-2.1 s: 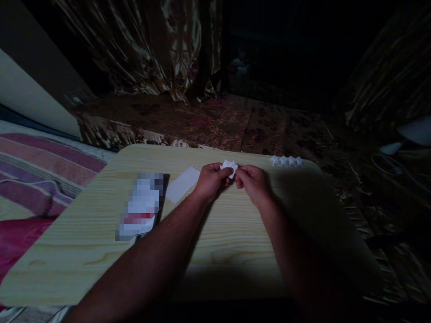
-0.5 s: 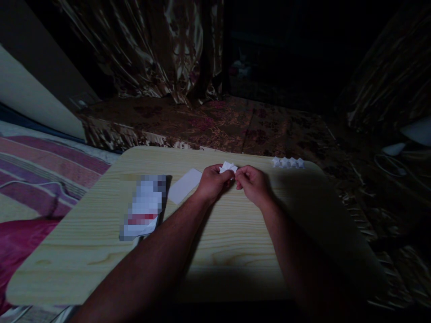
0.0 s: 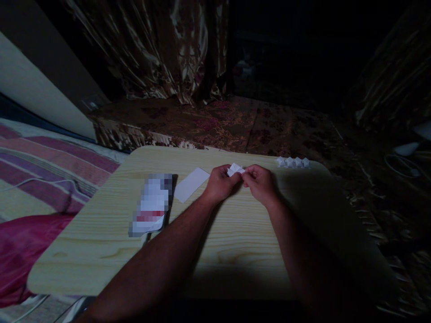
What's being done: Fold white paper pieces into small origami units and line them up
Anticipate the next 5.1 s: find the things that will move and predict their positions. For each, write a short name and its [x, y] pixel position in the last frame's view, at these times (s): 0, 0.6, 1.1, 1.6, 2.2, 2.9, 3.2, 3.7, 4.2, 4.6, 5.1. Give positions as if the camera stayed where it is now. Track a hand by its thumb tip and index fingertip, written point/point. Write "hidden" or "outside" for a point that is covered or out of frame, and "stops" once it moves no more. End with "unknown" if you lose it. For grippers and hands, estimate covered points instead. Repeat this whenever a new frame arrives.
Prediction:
left hand: [243, 174]/[241, 177] [242, 173]/[238, 176] [242, 174]/[238, 178] [242, 174]/[240, 176] [241, 175]/[239, 175] [241, 173]/[240, 172] [242, 174]/[241, 170] [241, 170]/[239, 170] [240, 169]/[240, 167] [240, 169]/[238, 169] [240, 169]/[237, 171]

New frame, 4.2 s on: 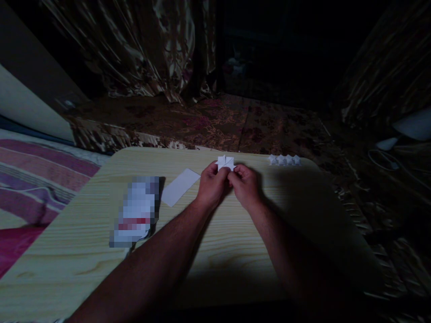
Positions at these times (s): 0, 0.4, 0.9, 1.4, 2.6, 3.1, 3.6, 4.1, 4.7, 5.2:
white folded paper origami star: [226, 163] [226, 163] [226, 164] [233, 163] [228, 165] [234, 166] [230, 170] [231, 175] [230, 177] [233, 178]
right hand: [229, 173]/[230, 176] [229, 174]/[230, 176] [229, 174]/[230, 176] [233, 172]/[235, 175] [229, 171]/[231, 171] [235, 168]/[237, 166] [235, 171]/[234, 166] [234, 172]/[234, 172] stops

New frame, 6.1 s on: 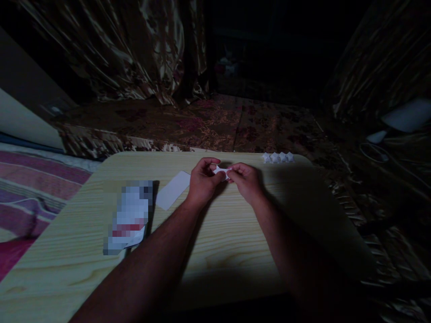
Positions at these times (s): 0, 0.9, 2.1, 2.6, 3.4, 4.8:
left hand: [225, 174]/[219, 162] [227, 174]/[220, 164] [229, 175]/[222, 165] [231, 176]/[223, 168] [232, 178]/[225, 169] [226, 173]/[222, 174]

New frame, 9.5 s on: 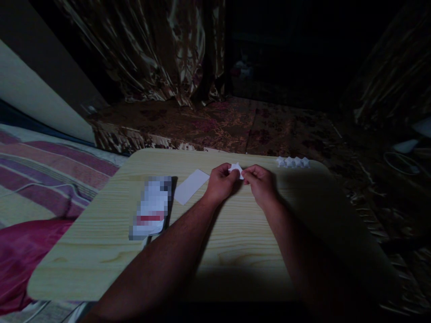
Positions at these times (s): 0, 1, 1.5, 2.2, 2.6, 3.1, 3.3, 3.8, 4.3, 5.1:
white folded paper origami star: [236, 170] [241, 175] [241, 171] [242, 176] [241, 177] [243, 177] [238, 173] stops
left hand: [239, 171]/[239, 174] [249, 181]/[243, 170] [239, 172]/[237, 169] [241, 175]/[241, 173] [238, 175]/[239, 172] [242, 173]/[237, 164] [244, 174]/[237, 164] [242, 173]/[236, 164] stops
right hand: [243, 171]/[244, 174] [246, 169]/[246, 166] [246, 174]/[248, 167] [242, 173]/[244, 173] stops

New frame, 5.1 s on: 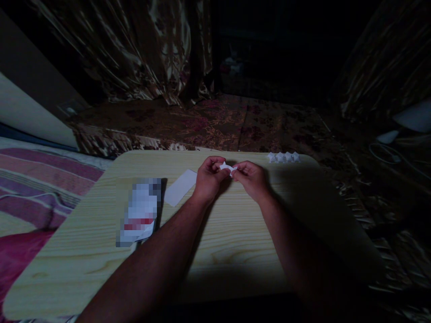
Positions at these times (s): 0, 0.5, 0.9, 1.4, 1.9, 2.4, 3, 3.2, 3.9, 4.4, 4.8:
left hand: [231, 171]/[224, 161] [232, 172]/[224, 162] [232, 172]/[224, 162] [232, 172]/[223, 162] [233, 172]/[224, 162] [233, 172]/[225, 164] [236, 174]/[227, 167] stops

